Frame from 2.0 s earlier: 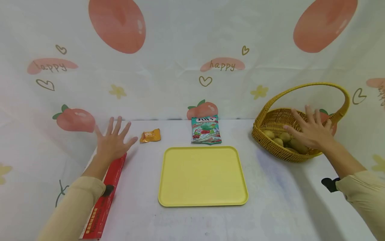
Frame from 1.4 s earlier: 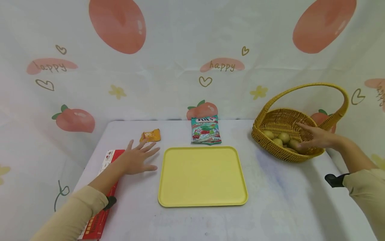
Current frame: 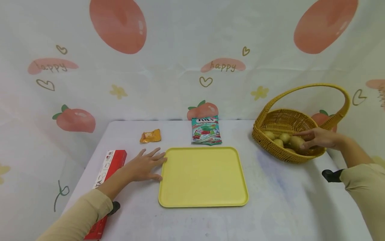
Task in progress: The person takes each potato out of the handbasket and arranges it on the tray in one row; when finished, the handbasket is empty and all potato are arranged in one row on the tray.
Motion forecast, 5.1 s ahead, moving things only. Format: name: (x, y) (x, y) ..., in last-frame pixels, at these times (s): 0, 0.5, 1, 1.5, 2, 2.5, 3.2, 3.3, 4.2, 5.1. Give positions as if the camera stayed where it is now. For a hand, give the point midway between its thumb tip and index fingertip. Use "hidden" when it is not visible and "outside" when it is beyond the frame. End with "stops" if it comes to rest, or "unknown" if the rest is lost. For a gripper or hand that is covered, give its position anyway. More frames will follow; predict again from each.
large brown potato: (297, 143) (286, 139) (251, 139) (206, 143) (188, 148) (175, 154) stops
right hand: (297, 141) (287, 136) (249, 137) (203, 142) (184, 149) (172, 154) (199, 152) (210, 150) (281, 134) (284, 137)

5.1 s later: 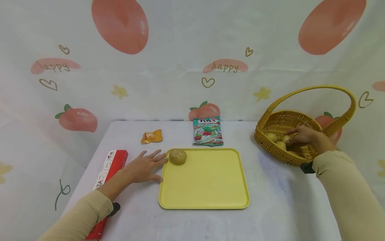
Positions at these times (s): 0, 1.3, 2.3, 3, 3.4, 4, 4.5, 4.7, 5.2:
small round yellow potato: (288, 139) (262, 136) (196, 154) (192, 154) stops
right hand: (287, 139) (261, 134) (193, 153) (198, 155) (232, 148) (286, 139) (291, 146) (292, 149) (294, 155)

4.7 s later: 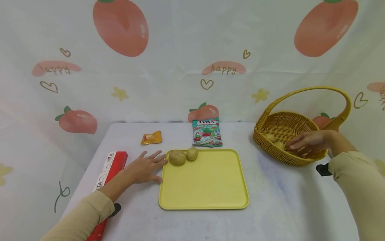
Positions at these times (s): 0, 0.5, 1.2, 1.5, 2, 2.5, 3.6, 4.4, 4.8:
oval brown potato: hidden (291, 153) (293, 148) (292, 139) (258, 146) (217, 154) (206, 155) stops
right hand: (290, 149) (292, 155) (295, 146) (293, 137) (258, 146) (215, 153) (232, 148) (279, 137) (282, 139)

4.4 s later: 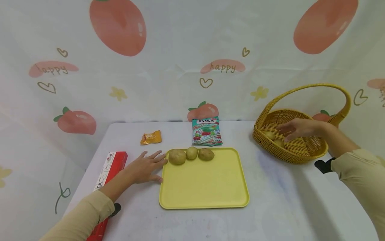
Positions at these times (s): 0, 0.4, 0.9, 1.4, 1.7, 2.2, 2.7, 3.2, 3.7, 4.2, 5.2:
round yellow potato: (279, 143) (279, 143) (279, 143) (279, 143) (284, 141) (275, 134) (244, 143) (219, 156) (220, 156) (226, 155) (226, 155)
right hand: (279, 135) (282, 137) (278, 141) (279, 142) (284, 137) (275, 131) (244, 140) (218, 153) (222, 150) (250, 137) (270, 132)

